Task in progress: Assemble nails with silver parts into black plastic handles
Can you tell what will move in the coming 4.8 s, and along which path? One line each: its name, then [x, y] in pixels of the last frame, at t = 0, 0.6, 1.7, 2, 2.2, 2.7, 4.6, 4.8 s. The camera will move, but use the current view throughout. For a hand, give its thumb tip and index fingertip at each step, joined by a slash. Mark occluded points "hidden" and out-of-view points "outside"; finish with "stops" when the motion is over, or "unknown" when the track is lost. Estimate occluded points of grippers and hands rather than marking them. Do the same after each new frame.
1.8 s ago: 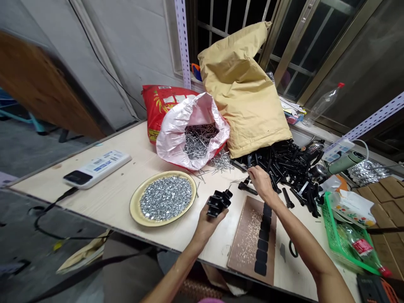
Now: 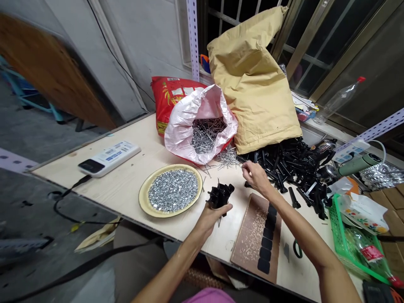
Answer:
bunch of black plastic handles: [220, 195] [228, 199] [234, 197] [233, 199] [229, 194] [224, 191] [238, 187] [236, 187]
left hand: [233, 205]/[228, 200] [235, 208]/[232, 199] [238, 208]/[235, 198] [241, 209]/[238, 202] [236, 204]/[232, 197] [233, 202]/[229, 198] [245, 191]/[241, 188] unknown
right hand: [242, 169]/[239, 171] [236, 197]/[230, 192] [248, 186]/[246, 176] [237, 166]/[235, 163] [226, 164]/[225, 167] [232, 164]/[230, 165] [240, 190]/[238, 188] [237, 192]/[234, 186]

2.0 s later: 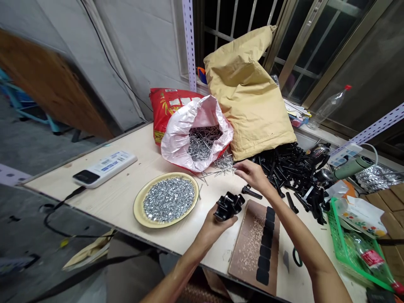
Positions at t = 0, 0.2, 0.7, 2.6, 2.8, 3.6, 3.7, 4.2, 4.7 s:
bunch of black plastic handles: [229, 206] [225, 200] [220, 198] [234, 194] [231, 194] [233, 198] [235, 197] [219, 199] [214, 205]
left hand: [237, 216]/[234, 208] [232, 211]/[228, 204] [229, 209]/[225, 205] [241, 197]/[237, 195] unknown
right hand: [232, 173]/[230, 170] [223, 171]/[221, 173] [228, 170]/[226, 171] [236, 197]/[234, 195] [233, 199]/[230, 193] [229, 204]/[234, 190] [231, 199]/[235, 189] [237, 197]/[239, 184] [249, 197]/[244, 192]

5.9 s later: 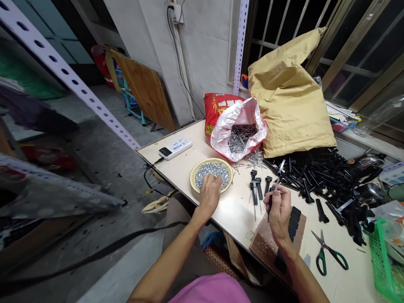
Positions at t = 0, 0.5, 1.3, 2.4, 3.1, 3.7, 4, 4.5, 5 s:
bunch of black plastic handles: [271, 200] [256, 197] hidden hidden hidden hidden hidden hidden hidden
left hand: [222, 182]/[225, 185] [217, 179]/[220, 182] [234, 180]/[233, 183] [254, 193]/[250, 193] [252, 194]/[248, 201] [252, 194]/[250, 201] [250, 192]/[249, 198] [252, 193]/[248, 202] [254, 194]/[248, 203]
right hand: [276, 192]/[270, 190] [248, 191]/[242, 189] [242, 189]/[233, 180] [254, 197]/[253, 199] [258, 200]/[255, 203] [257, 200]/[256, 203] [256, 199]/[255, 201] [258, 200]/[256, 203] [259, 202]/[256, 205]

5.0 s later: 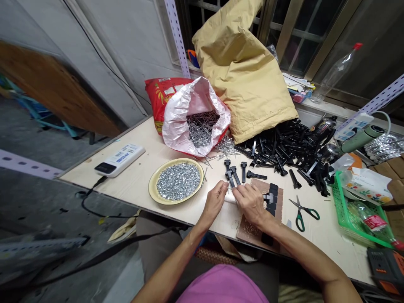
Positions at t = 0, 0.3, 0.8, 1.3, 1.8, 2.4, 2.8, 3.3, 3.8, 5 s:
left hand: [228, 184]/[224, 194] [229, 184]/[225, 194] [229, 184]/[225, 194] [229, 184]/[225, 195] [234, 185]/[228, 196] [235, 184]/[229, 194] [234, 183]/[229, 194] [232, 185]/[229, 194] [231, 183]/[236, 184] [242, 188]/[245, 184]
right hand: [235, 189]/[233, 193] [235, 189]/[236, 194] [236, 189]/[235, 193] [238, 190]/[236, 195] [239, 191]/[239, 195] [241, 190]/[240, 193] [239, 191]/[239, 193] [238, 190]/[235, 194] [242, 183]/[238, 186] [247, 177]/[241, 176]

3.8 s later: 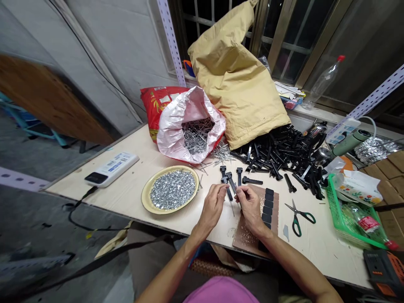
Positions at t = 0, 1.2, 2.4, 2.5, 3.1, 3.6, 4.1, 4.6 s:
bunch of black plastic handles: hidden [224, 216] hidden hidden [226, 220] [259, 214] hidden hidden
left hand: [226, 189]/[231, 190] [236, 194]/[240, 190] [240, 197]/[244, 197] [241, 198]/[245, 197] [242, 195]/[245, 195] [255, 194]/[257, 194] [256, 216]/[259, 204] [252, 214]/[257, 202]
right hand: [237, 189]/[234, 192] [242, 183]/[236, 182] [243, 188]/[239, 192] [242, 189]/[241, 194] [245, 184]/[247, 190] [253, 199]/[247, 201] [280, 197]/[279, 200] [280, 209]/[278, 213]

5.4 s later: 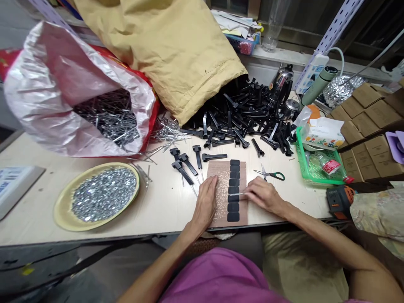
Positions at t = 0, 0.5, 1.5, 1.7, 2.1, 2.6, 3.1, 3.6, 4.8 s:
left hand: [211, 192]/[219, 176] [207, 192]/[216, 178] [113, 182]/[127, 184] [109, 182]/[118, 186] [91, 179]/[105, 181] [115, 179]/[119, 180] [147, 177]/[153, 175] [158, 178]/[163, 177] [176, 178]/[185, 182]
right hand: [244, 198]/[244, 202] [225, 231]/[225, 244] [159, 181]/[153, 186] [142, 178]/[131, 179] [120, 185]/[95, 184] [141, 180]/[128, 177] [163, 177]/[168, 179] [169, 177]/[171, 182] [173, 176]/[175, 178]

